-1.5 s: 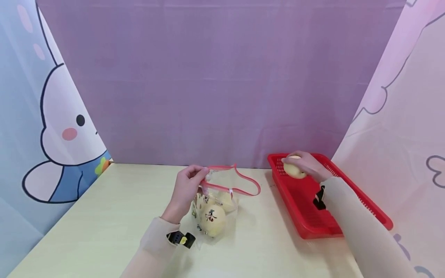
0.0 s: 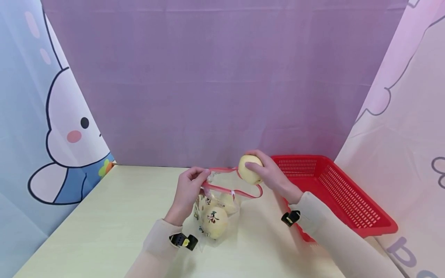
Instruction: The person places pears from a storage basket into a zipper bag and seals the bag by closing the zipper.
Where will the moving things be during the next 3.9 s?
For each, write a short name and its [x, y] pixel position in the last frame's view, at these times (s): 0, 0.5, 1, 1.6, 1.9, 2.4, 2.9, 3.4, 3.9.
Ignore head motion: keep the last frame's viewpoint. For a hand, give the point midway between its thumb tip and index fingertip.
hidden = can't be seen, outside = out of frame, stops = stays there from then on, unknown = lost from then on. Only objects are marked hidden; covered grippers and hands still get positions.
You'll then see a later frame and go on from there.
clear zipper bag with cartoon print: [220, 204] [219, 204] [217, 204] [216, 204] [216, 203] [216, 198] [217, 201] [221, 201] [226, 196]
pale yellow pear: [250, 168] [235, 174] [218, 196] [218, 196] [218, 196] hidden hidden hidden hidden
left hand: [208, 172] [210, 172] [205, 171] [205, 170] [203, 170] [194, 164] [194, 152] [205, 154] [195, 157]
right hand: [243, 161] [226, 169] [222, 174] [229, 200] [231, 194] [234, 180] [236, 181] [246, 173] [256, 164]

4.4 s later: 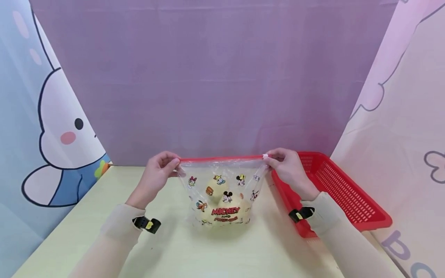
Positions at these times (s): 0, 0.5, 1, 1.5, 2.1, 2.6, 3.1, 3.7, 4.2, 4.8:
left hand: [179, 162] [179, 162] [201, 154] [249, 158] [258, 161] [248, 164] [251, 165] [243, 166] [238, 166] [238, 167]
right hand: [263, 159] [260, 162] [259, 162] [259, 162] [260, 161] [261, 162] [255, 162] [258, 162] [258, 163] [254, 163]

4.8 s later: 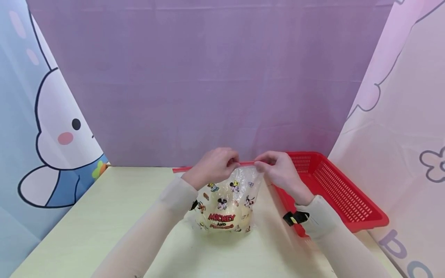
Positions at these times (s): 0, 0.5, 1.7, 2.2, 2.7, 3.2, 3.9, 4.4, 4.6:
left hand: [238, 167] [227, 168] [218, 168] [216, 168] [209, 168] [206, 168] [196, 166] [192, 167] unknown

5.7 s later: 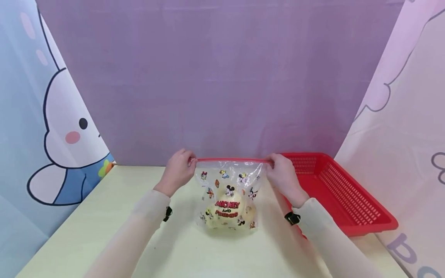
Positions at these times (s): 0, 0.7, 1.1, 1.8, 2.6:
left hand: [195, 161] [213, 173] [227, 187] [227, 182] [222, 183]
right hand: [264, 162] [239, 182] [233, 185] [235, 183] unknown

